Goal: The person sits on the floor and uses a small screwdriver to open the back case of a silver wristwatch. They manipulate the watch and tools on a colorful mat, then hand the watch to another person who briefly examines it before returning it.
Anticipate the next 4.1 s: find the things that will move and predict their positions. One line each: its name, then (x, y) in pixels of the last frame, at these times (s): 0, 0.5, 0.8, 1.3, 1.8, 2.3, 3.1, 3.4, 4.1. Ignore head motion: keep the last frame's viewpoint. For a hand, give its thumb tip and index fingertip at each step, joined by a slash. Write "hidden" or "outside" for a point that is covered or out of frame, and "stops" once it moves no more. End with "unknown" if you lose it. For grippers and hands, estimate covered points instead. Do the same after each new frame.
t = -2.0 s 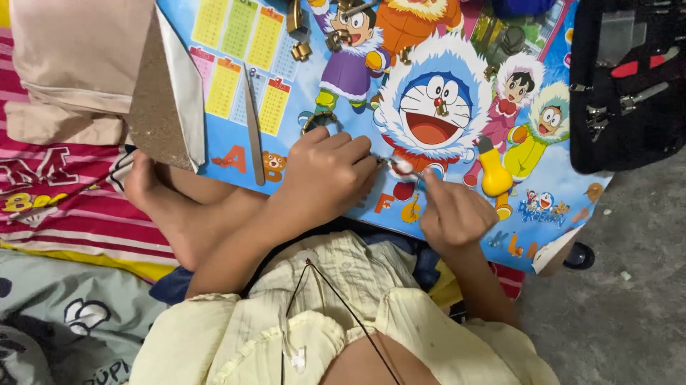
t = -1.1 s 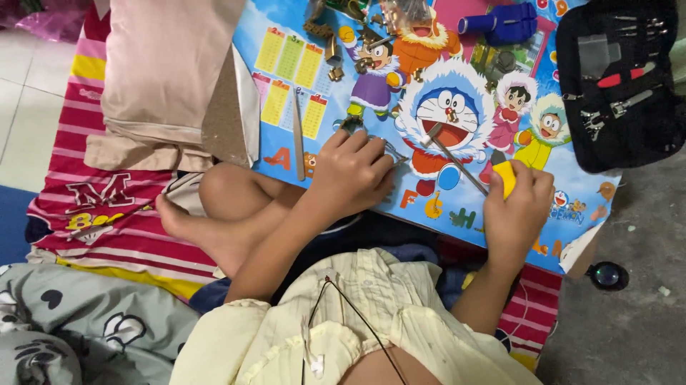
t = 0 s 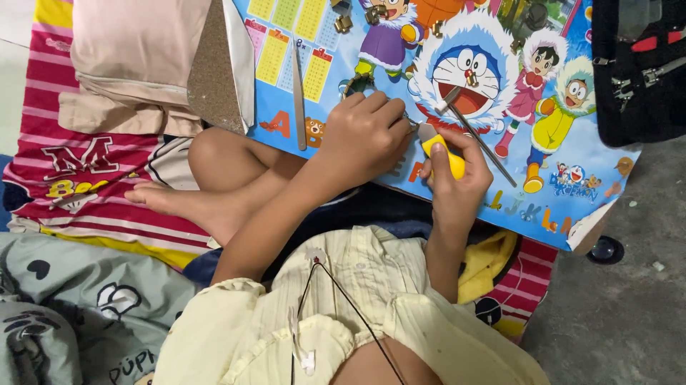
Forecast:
yellow-handled case opener: (443, 154) (440, 157) (438, 160) (440, 156) (439, 159) (442, 161) (555, 121) (562, 121) (562, 121)
gold metal-band wristwatch: (364, 90) (366, 86) (366, 87) (370, 83) (370, 87) (370, 82) (376, 82) stops
left hand: (408, 118)/(395, 130) (404, 113)/(394, 129) (401, 109)/(394, 130) (402, 123)/(394, 130) (406, 117)/(397, 131) (404, 115)/(396, 129) (415, 123)/(409, 125) (413, 121)/(404, 131) (415, 125)/(408, 127)
right hand: (436, 145)/(437, 130) (436, 145)/(434, 133) (435, 149)/(431, 138) (431, 147)/(436, 139) (434, 146)/(431, 136) (437, 151)/(433, 139) (547, 111)/(560, 103) (584, 83)/(592, 62) (659, 45)/outside

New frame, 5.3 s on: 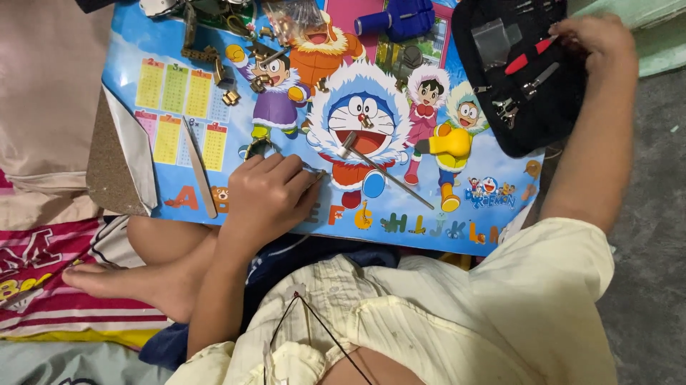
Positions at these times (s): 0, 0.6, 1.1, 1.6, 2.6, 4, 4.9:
red-handled case knife: (531, 55) (530, 59) (524, 56) (526, 52) (531, 51) (541, 81) (333, 195)
right hand: (558, 29)/(566, 27) (568, 40)/(565, 28) (552, 40)/(566, 45) (546, 35)/(572, 32) (559, 28)/(566, 38) (558, 21)/(556, 1) (346, 194)/(333, 188)

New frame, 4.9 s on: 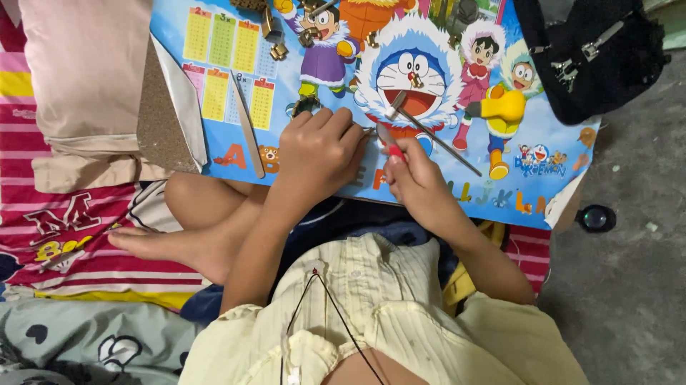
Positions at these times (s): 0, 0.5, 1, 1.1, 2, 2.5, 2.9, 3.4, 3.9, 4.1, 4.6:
red-handled case knife: (394, 151) (389, 141) (385, 141) (385, 142) (387, 140) (389, 148) (389, 146) (386, 141) (387, 146) (388, 139) (412, 145)
right hand: (396, 156)/(382, 150) (394, 146)/(387, 166) (396, 145)/(386, 168) (395, 146)/(385, 168) (391, 146)/(388, 165) (397, 151)/(386, 175) (398, 150)/(386, 173) (394, 147)/(384, 168) (396, 149)/(387, 172) (394, 145)/(391, 162) (422, 128)/(411, 162)

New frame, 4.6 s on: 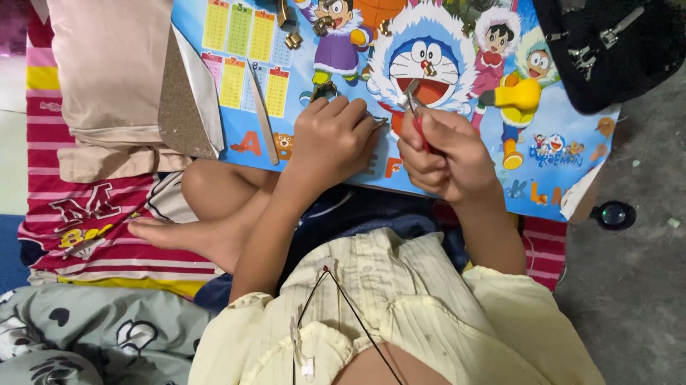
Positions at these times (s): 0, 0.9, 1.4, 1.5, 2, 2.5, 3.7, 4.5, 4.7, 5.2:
red-handled case knife: (419, 128) (370, 140) (367, 147) (369, 148) (381, 179) (406, 177) (436, 161) (406, 197) (401, 198) (388, 170)
gold metal-band wristwatch: (326, 93) (329, 92) (329, 91) (328, 90) (331, 87) (327, 83) (343, 103) stops
left hand: (371, 119)/(363, 128) (374, 112)/(364, 125) (369, 107)/(362, 121) (368, 105)/(362, 120) (367, 120)/(361, 123) (370, 115)/(363, 114) (400, 170)/(410, 157) (395, 185)/(397, 175) (392, 180)/(388, 176) (381, 169)/(375, 164)
right hand: (430, 110)/(418, 145) (368, 138)/(369, 150) (366, 147)/(374, 153) (369, 149)/(377, 155) (387, 184)/(390, 199) (409, 176)/(400, 191) (437, 170)/(420, 171) (419, 186)/(418, 211) (413, 176)/(394, 199) (393, 175)/(378, 182)

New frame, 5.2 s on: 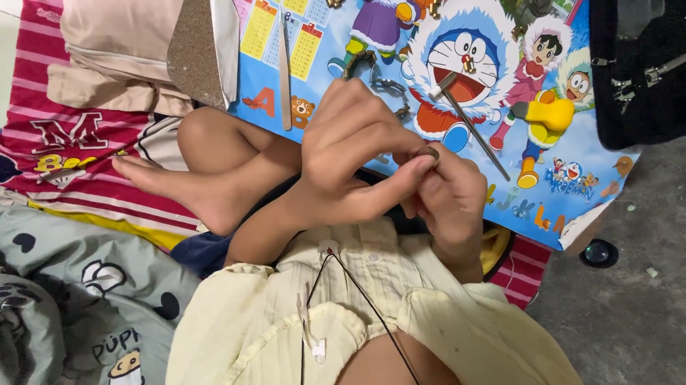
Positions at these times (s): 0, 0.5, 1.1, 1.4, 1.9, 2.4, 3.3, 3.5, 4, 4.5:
red-handled case knife: (428, 163) (434, 178) (445, 173) (443, 173) (444, 172) (442, 171) (682, 96) (677, 89) (662, 70) (651, 61)
left hand: (428, 159)/(425, 151) (434, 172)/(432, 152) (424, 162)/(419, 155) (420, 158)/(420, 152) (412, 154)/(411, 151) (407, 152)/(406, 149) (447, 152)/(451, 151) (453, 151)/(454, 147) (437, 138)/(426, 153) (440, 133)/(430, 147)
right hand: (427, 171)/(405, 175) (412, 163)/(419, 162) (429, 150)/(449, 156) (440, 138)/(455, 152) (439, 135)/(453, 151) (434, 135)/(449, 147) outside outside outside (677, 58)/(668, 50)

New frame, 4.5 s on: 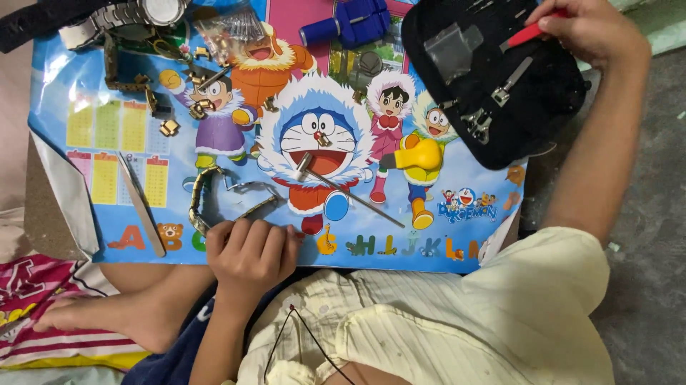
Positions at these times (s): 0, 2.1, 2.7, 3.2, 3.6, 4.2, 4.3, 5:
small metal hammer: (353, 196) (353, 196) (350, 179) (319, 197) (298, 209) (313, 230) (308, 216) (305, 201)
red-handled case knife: (531, 32) (483, 56) stops
gold metal-band wristwatch: (230, 200) (230, 200) (250, 185) (254, 182) (251, 174) (252, 169) (249, 168) (199, 157)
black zippered tool case: (496, 75) (465, 80) (479, 98) stops
left hand: (282, 220)/(277, 237) (280, 236)/(270, 255) (230, 237)/(207, 236) (225, 238)/(215, 199) (251, 219)/(205, 184) (213, 195)/(204, 170) (209, 191)/(201, 172) (196, 193)/(160, 178)
right hand: (545, 27)/(533, 23) (543, 21)/(537, 26) (350, 198)/(352, 191) (319, 218)/(317, 211) (301, 220)/(290, 217) (321, 218)/(301, 217) (315, 210)/(303, 206) (305, 210)/(296, 206)

